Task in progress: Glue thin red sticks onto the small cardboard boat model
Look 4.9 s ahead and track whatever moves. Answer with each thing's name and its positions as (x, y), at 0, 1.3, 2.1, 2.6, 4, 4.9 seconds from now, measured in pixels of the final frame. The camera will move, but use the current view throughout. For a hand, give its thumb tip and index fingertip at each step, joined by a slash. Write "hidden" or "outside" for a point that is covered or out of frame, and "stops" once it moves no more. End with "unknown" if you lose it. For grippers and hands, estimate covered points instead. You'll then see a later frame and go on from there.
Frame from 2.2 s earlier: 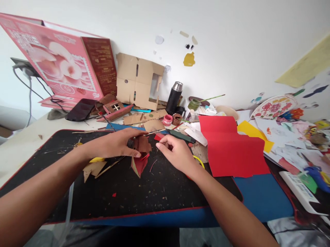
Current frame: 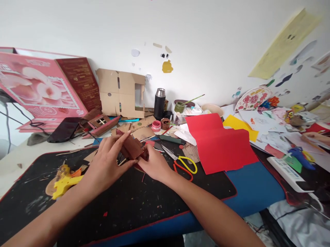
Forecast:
small cardboard boat model: (135, 151) (130, 152) (130, 157) (131, 152) (135, 154) (138, 155)
thin red stick: hidden hidden (136, 158) (136, 150) hidden hidden
left hand: (134, 155)/(132, 130) (130, 156)/(123, 129) (128, 155)/(124, 132) (128, 151)/(124, 128) (135, 147)/(140, 140) (135, 149)/(141, 148)
right hand: (134, 158)/(140, 154) (130, 157)/(136, 155) (138, 151)/(141, 155) (144, 147)/(144, 153) (137, 149)/(131, 150) (138, 150)/(133, 151)

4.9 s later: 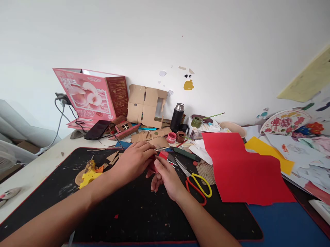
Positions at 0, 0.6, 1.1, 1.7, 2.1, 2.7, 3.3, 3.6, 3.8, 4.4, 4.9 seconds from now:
left hand: (151, 157)/(156, 157) (152, 156)/(158, 147) (152, 156)/(156, 147) (153, 156)/(156, 153) (152, 156)/(157, 151) (152, 156)/(156, 155) (153, 158)/(156, 156) (153, 158)/(157, 157) (153, 158)/(157, 156) (152, 157)/(154, 156) (150, 161)/(153, 155)

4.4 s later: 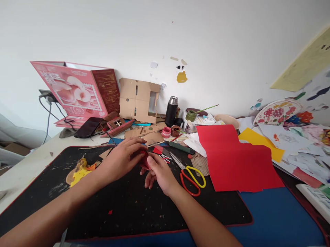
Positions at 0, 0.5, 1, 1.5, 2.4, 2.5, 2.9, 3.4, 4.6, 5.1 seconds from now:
small cardboard boat model: (144, 161) (144, 159) (144, 159) (144, 160) (146, 163) (146, 163) (145, 162) (141, 157) (141, 153) (138, 155)
left hand: (144, 152)/(148, 152) (142, 157)/(146, 150) (143, 157)/(146, 151) (146, 155)/(147, 153) (148, 154)/(149, 154) (146, 153)/(149, 153) (146, 153)/(149, 153) (141, 149)/(142, 145) (140, 154)/(137, 141) (138, 152)/(137, 140)
right hand: (148, 155)/(141, 155) (149, 155)/(141, 155) (149, 155)/(142, 156) (148, 156)/(141, 157) (148, 156)/(141, 156) (148, 156)/(141, 156) (148, 156)/(141, 157) (149, 156)/(141, 157) (153, 154)/(142, 160) (148, 157)/(140, 163)

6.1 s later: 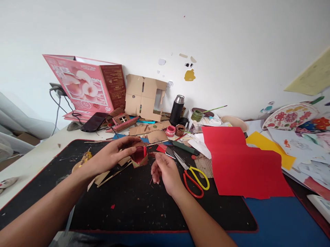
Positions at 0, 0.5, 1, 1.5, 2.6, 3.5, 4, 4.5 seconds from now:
small cardboard boat model: (139, 154) (142, 158) (146, 159) (146, 163) stops
thin red stick: (145, 151) (148, 157) (151, 159) (151, 164) (151, 165) hidden hidden hidden
thin red stick: hidden hidden hidden hidden (162, 157) (151, 159) (151, 159) (149, 164)
left hand: (139, 147)/(143, 140) (142, 153)/(145, 143) (145, 155)/(149, 144) (146, 160)/(152, 147) (146, 160)/(150, 147) (148, 156)/(147, 160) (149, 164)/(147, 168) (150, 167)/(148, 171)
right hand: (157, 152)/(150, 157) (155, 149)/(156, 155) (171, 149)/(172, 152) (170, 157)/(168, 155) (163, 157)/(166, 160) (149, 160)/(153, 163) (152, 158)/(154, 161) (149, 163)/(152, 165)

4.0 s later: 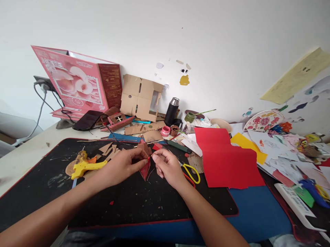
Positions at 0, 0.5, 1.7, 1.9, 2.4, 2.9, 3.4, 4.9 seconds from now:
small cardboard boat model: (144, 160) (145, 160) (144, 160) (144, 159) (144, 161) (139, 165) (139, 166) (138, 168)
thin red stick: hidden hidden (149, 164) (149, 163) hidden hidden hidden (142, 170)
thin red stick: (151, 156) (148, 161) (154, 168) (152, 166) (149, 163) (144, 166) (145, 169) (145, 171)
left hand: (149, 161)/(146, 165) (150, 164)/(147, 167) (141, 158)/(142, 148) (141, 160)/(145, 143) (143, 159)/(147, 146) (139, 162)/(144, 150) (141, 163)/(146, 151) (140, 164)/(145, 152)
right hand: (152, 155)/(153, 158) (149, 160)/(151, 162) (159, 160)/(161, 163) (156, 160)/(159, 162) (152, 157)/(154, 160) (147, 160)/(149, 163) (148, 161)/(150, 165) (146, 163)/(149, 166)

